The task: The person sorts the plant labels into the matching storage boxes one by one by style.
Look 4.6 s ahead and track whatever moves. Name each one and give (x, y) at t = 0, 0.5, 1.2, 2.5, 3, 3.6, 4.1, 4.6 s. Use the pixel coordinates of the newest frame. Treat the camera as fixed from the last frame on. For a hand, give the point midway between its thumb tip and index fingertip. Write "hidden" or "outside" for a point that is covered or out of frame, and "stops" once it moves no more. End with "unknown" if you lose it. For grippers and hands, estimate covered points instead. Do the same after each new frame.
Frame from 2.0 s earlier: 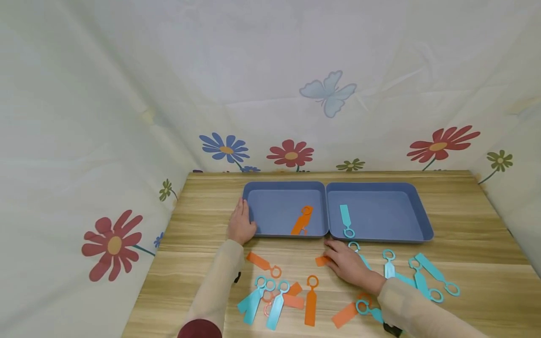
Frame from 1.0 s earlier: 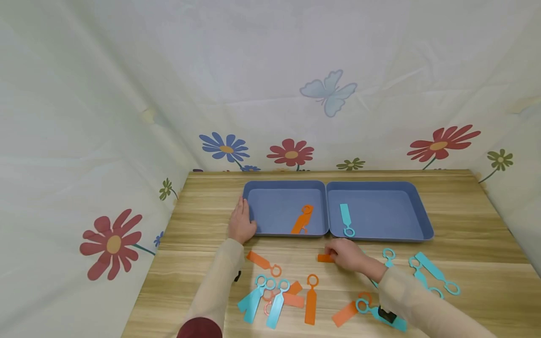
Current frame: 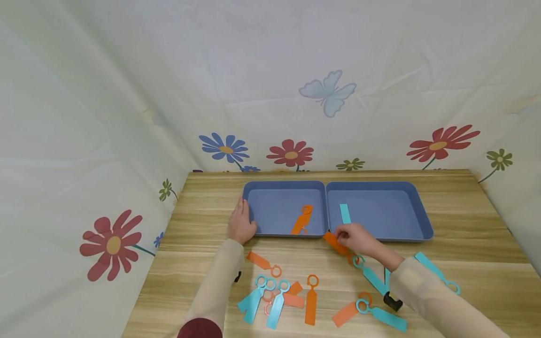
orange plant label: (340, 247) (340, 241) (319, 226) (297, 213) (297, 217) (300, 219) stops
right hand: (330, 238) (330, 231) (313, 215) (297, 207) (297, 211) (302, 211) (303, 208) (291, 206)

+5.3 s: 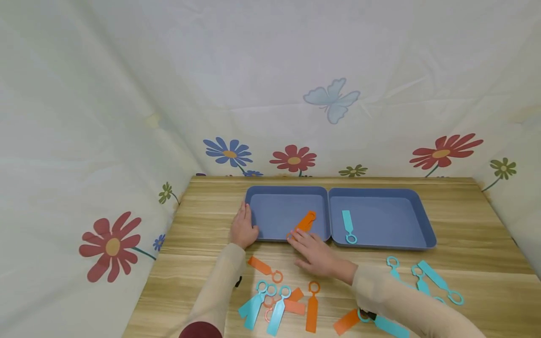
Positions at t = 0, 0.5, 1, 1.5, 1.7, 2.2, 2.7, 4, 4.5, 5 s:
orange plant label: (313, 308) (313, 308) (313, 308) (311, 311) (310, 311) (310, 310) (312, 314) (299, 236) (300, 221) (302, 225)
right hand: (286, 248) (290, 282) (301, 302) (303, 304) (303, 304) (304, 303) (308, 301) (294, 230) (297, 217) (300, 221)

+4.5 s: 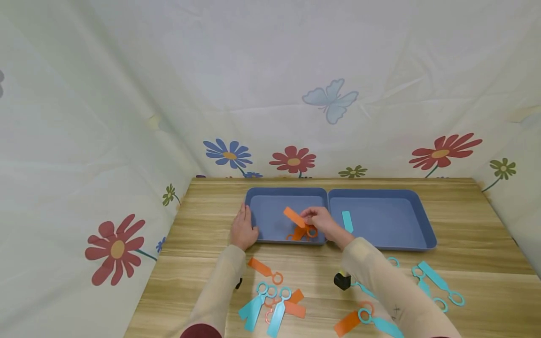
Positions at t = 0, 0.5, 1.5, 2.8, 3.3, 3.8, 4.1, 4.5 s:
right hand: (297, 218) (300, 222) (297, 226) (286, 233) (280, 265) (283, 288) (283, 292) (286, 294)

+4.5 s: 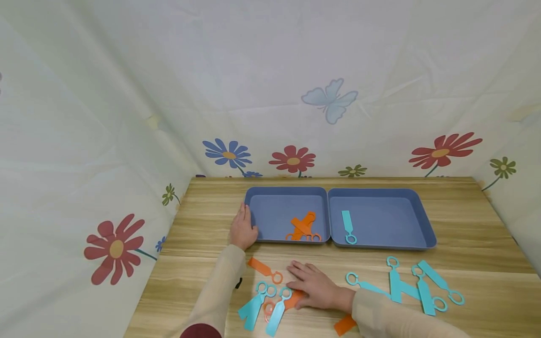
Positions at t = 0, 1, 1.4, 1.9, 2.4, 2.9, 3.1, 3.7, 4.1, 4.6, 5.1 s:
orange plant label: (288, 302) (289, 297) (286, 294) (283, 291) (282, 278) (281, 265) (279, 262) (277, 272) (276, 288) (278, 289) (279, 281)
turquoise plant label: (278, 312) (282, 307) (285, 310) (285, 298) (285, 285) (284, 277) (283, 273) (282, 279) (281, 287) (292, 313) (292, 313)
orange plant label: (292, 297) (285, 298) (281, 298) (287, 294) stops
right hand: (285, 293) (290, 285) (291, 283) (291, 273) (290, 263) (288, 260) (287, 259) (286, 265) (284, 277) (283, 278) (284, 271)

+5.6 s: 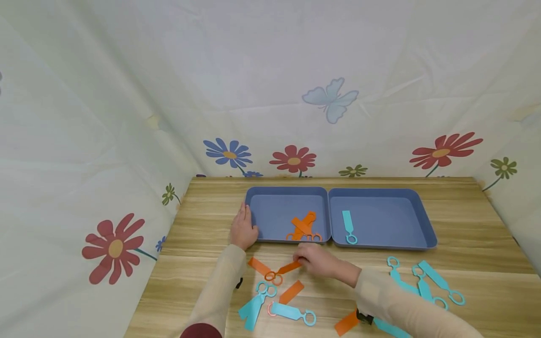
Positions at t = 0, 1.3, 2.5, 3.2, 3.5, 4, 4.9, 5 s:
orange plant label: (285, 269) (289, 223) (289, 231) stops
turquoise plant label: (292, 314) (292, 314) (292, 314) (292, 314) (292, 314) (292, 314) (286, 303) (287, 302)
right hand: (291, 258) (295, 226) (298, 230) (277, 243) (269, 273) (270, 305) (281, 301) (281, 300)

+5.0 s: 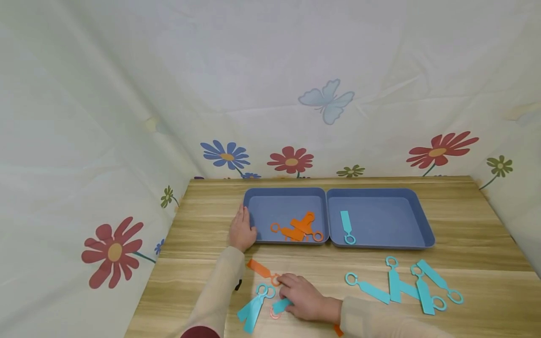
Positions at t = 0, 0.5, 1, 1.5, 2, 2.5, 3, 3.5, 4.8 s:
turquoise plant label: (285, 304) (283, 305) (289, 296) (302, 275) (310, 251) (327, 224) (344, 217) (353, 219) (355, 225)
right hand: (281, 301) (281, 299) (286, 290) (292, 262) (303, 238) (323, 214) (341, 207) (351, 211) (354, 220)

